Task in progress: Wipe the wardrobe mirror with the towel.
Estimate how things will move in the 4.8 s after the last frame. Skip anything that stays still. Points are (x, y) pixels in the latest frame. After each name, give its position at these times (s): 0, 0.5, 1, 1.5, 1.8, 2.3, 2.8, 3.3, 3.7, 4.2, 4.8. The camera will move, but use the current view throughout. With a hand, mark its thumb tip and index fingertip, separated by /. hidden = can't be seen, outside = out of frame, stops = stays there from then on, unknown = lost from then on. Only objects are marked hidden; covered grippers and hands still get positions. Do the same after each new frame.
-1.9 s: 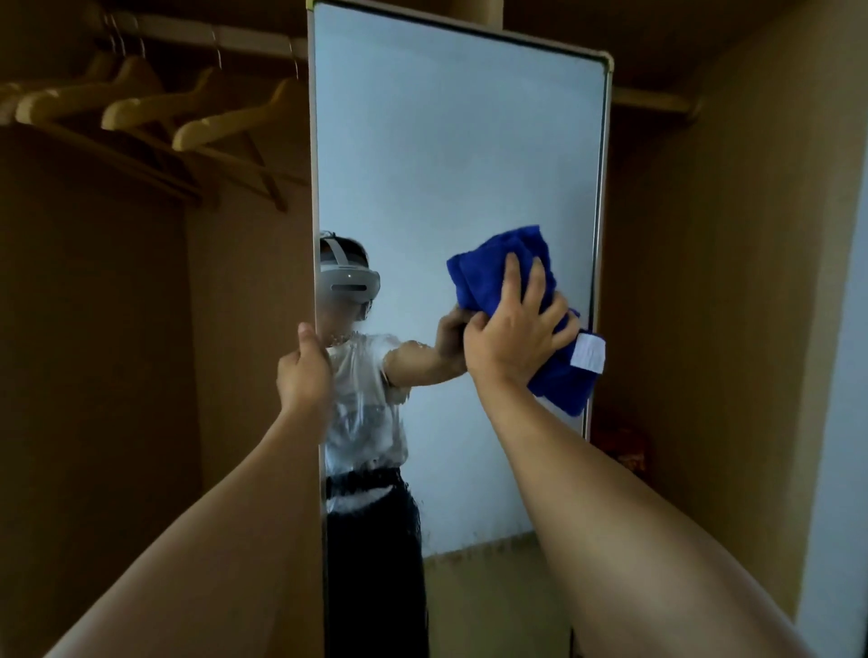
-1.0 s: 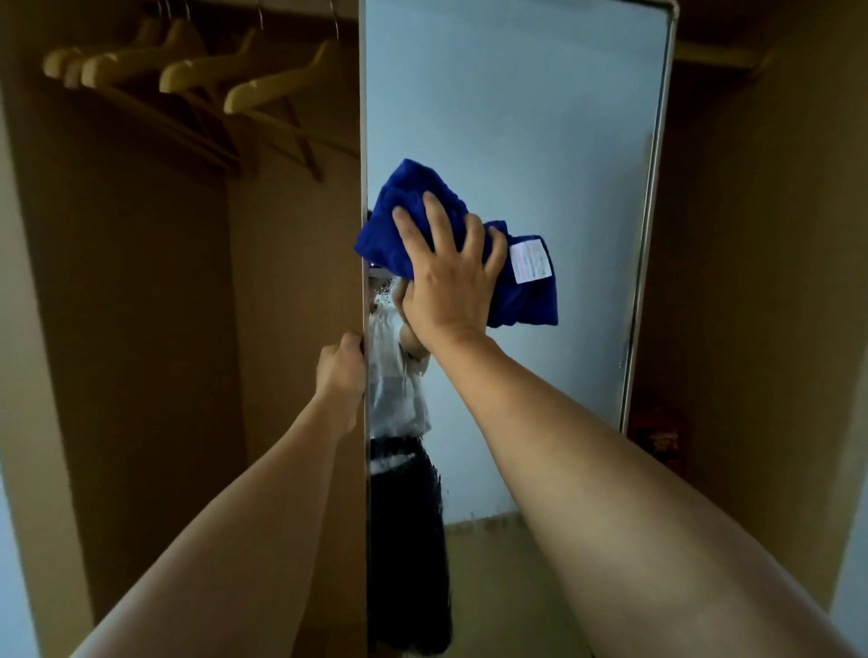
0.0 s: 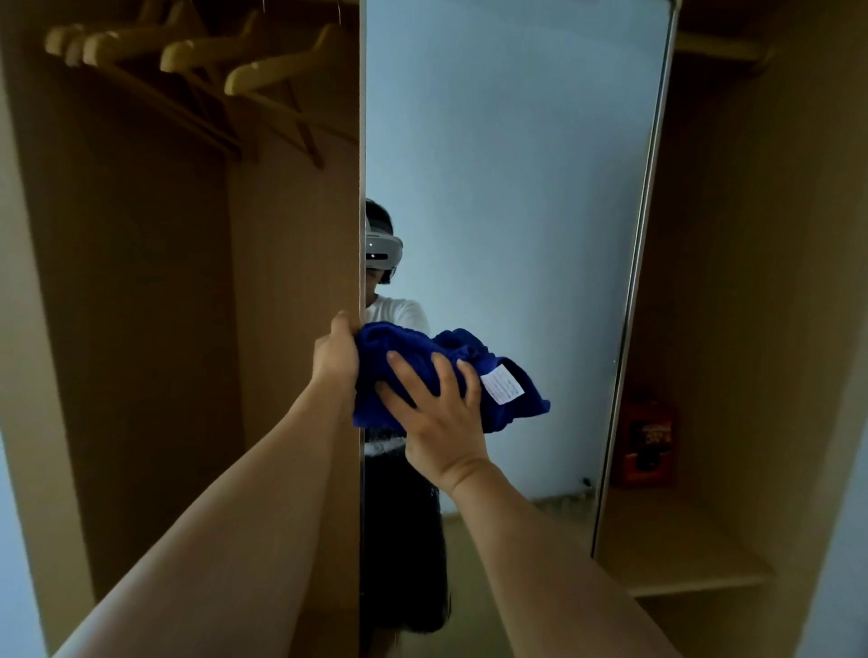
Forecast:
blue towel: (445, 380) (479, 304) (469, 388) (444, 396) (439, 423) (438, 472) (437, 540) (425, 583) (421, 639) outside outside
left hand: (347, 316)/(373, 336) (350, 308)/(370, 342) (348, 341)/(370, 365) (344, 365)/(370, 379) (357, 369)/(373, 386) (350, 404)/(362, 418) (350, 457)/(354, 474) (350, 524)/(364, 543) (351, 564)/(359, 572) (349, 595)/(370, 617) (348, 604)/(371, 623)
right hand: (413, 405)/(390, 380) (451, 324)/(425, 285) (445, 402)/(414, 375) (422, 412)/(392, 381) (414, 443)/(386, 410) (412, 495)/(383, 467) (409, 572)/(380, 547) (394, 618)/(369, 593) outside/(368, 641) outside outside

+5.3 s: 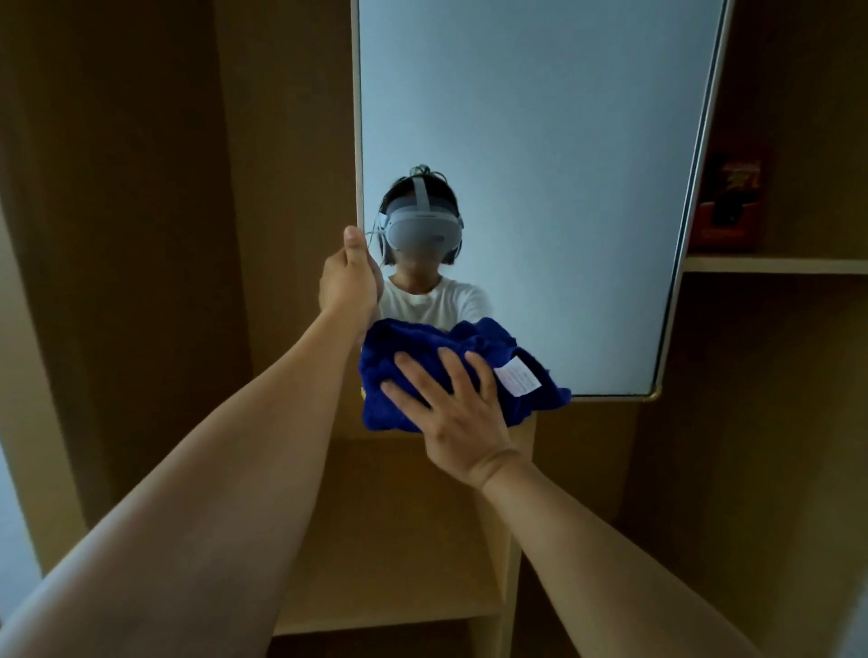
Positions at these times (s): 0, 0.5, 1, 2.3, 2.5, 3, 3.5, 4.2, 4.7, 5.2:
blue towel: (457, 379) (524, 383) (585, 371) (585, 267) (558, 269) (477, 323) (474, 274) (526, 254) (541, 310) (600, 253)
right hand: (429, 403)/(395, 370) (498, 403)/(464, 371) (557, 383)/(556, 336) (538, 271)/(569, 209) (516, 276)/(530, 219) (446, 334)/(415, 307) (440, 293)/(415, 255) (489, 287)/(465, 234) (497, 329)/(504, 268) (560, 274)/(587, 204)

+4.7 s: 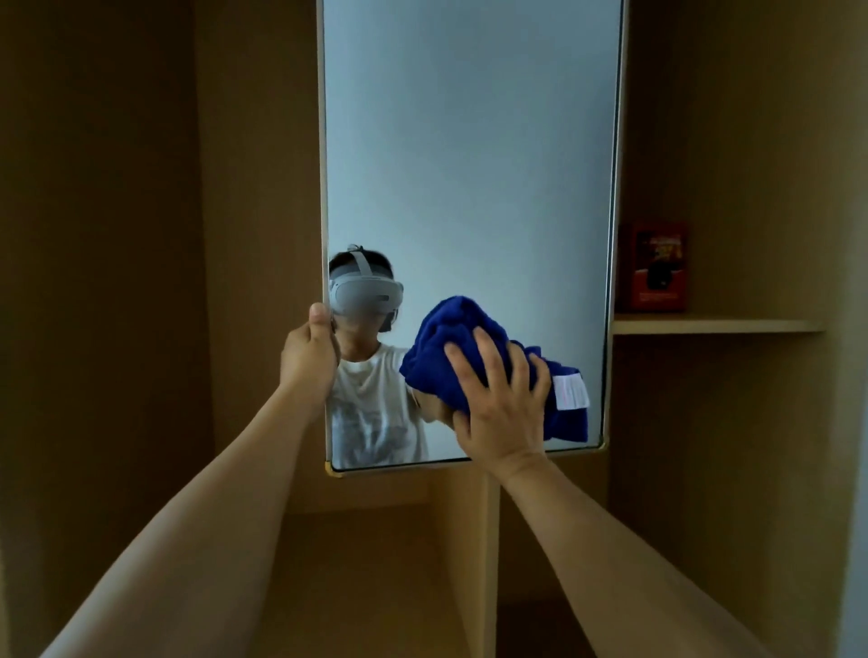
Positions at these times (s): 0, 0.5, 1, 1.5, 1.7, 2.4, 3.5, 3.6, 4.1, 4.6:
blue towel: (494, 374) (543, 321) (577, 350) (591, 320) (573, 298) (511, 257) (408, 398) (410, 414) (434, 365) (469, 290)
left hand: (312, 298)/(338, 343) (311, 299)/(337, 346) (311, 298)/(338, 344) (308, 299)/(336, 339) (309, 299)/(337, 343) (312, 299)/(338, 347) (312, 311)/(337, 339) (315, 312)/(337, 341) (310, 303)/(335, 342) (314, 249)/(345, 302)
right hand: (455, 394)/(458, 337) (510, 340)/(528, 280) (539, 354)/(572, 300) (560, 314)/(595, 263) (540, 287)/(578, 238) (474, 256)/(498, 197) (378, 429)/(350, 387) (378, 446)/(348, 410) (402, 393)/(375, 355) (433, 319)/(409, 278)

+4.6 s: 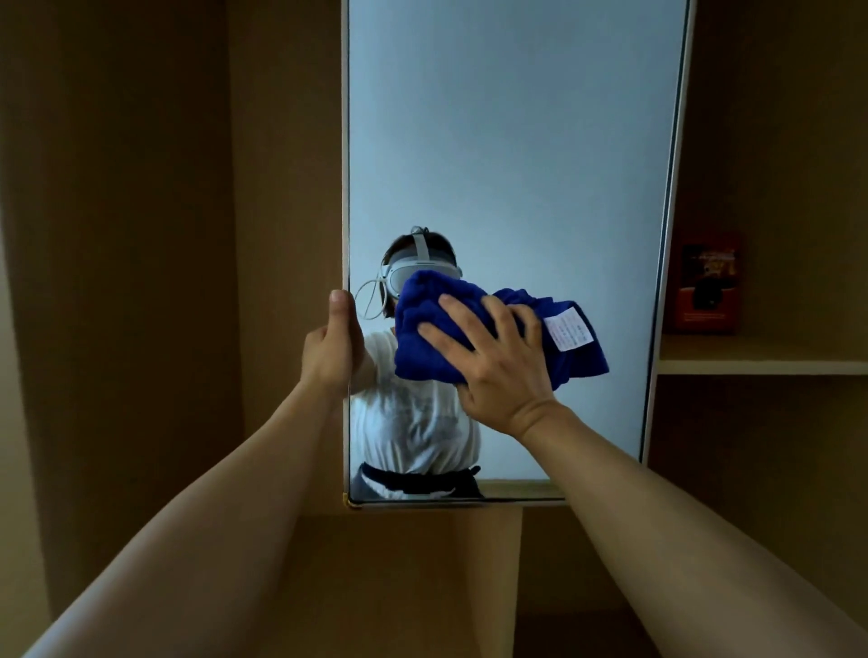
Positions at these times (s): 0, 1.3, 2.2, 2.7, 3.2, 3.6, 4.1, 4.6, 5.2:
blue towel: (495, 330) outside outside outside outside outside outside outside (647, 77)
left hand: (335, 286)/(366, 335) outside outside outside outside outside outside outside outside
right hand: (456, 359)/(432, 316) outside outside outside outside outside outside outside (596, 84)/(649, 59)

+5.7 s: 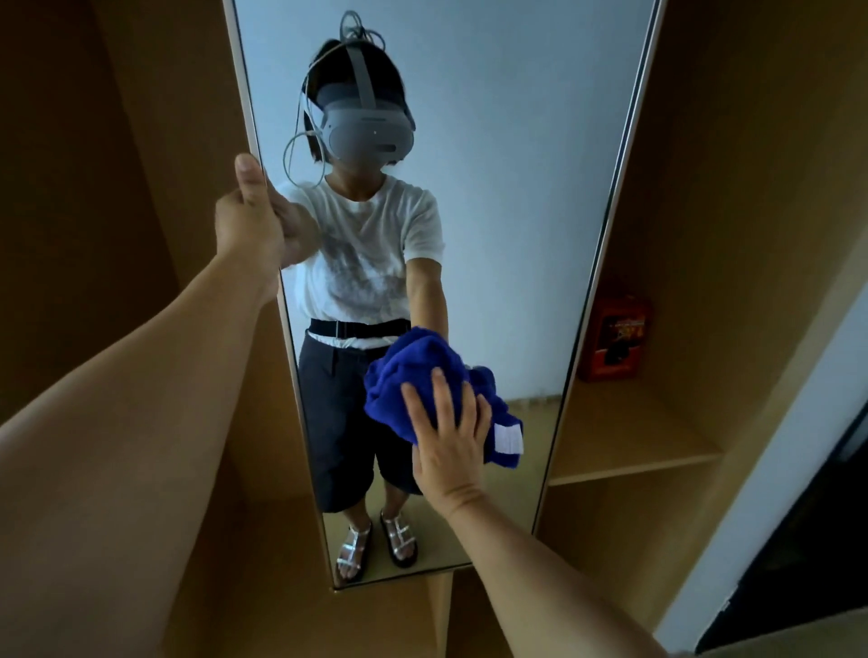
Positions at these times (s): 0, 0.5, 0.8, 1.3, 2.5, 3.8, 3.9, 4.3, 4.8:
blue towel: (441, 397) (528, 387) (539, 403) (454, 440) (407, 262) outside outside outside outside
left hand: (241, 149)/(276, 195) (247, 166)/(278, 200) (242, 172)/(271, 213) (255, 229)/(286, 273) (260, 238)/(297, 276) unknown
right hand: (417, 429)/(410, 380) (502, 414)/(536, 363) (515, 418)/(554, 380) (423, 469)/(450, 418) (362, 286)/(369, 208) outside outside outside outside

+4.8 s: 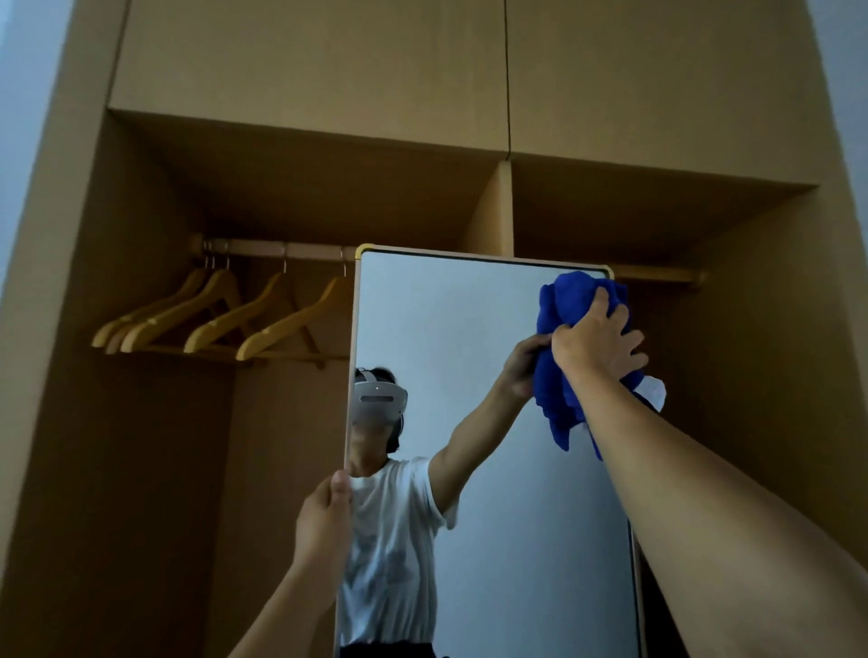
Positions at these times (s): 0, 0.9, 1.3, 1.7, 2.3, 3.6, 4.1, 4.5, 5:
blue towel: (590, 353) (439, 303) (405, 337) (412, 424) (430, 553) outside (458, 552) outside outside
left hand: (337, 468)/(357, 496) (338, 468)/(357, 490) (338, 466)/(357, 474) (315, 473)/(357, 492) (315, 483)/(349, 490) (325, 552)/(354, 567) (319, 589)/(345, 611) (322, 596)/(344, 626) (330, 599)/(344, 633)
right hand: (563, 324)/(607, 290) (393, 304)/(419, 239) (359, 355)/(359, 294) (373, 457)/(360, 397) (400, 595)/(366, 551) outside (428, 584)/(396, 539) outside/(371, 654) outside

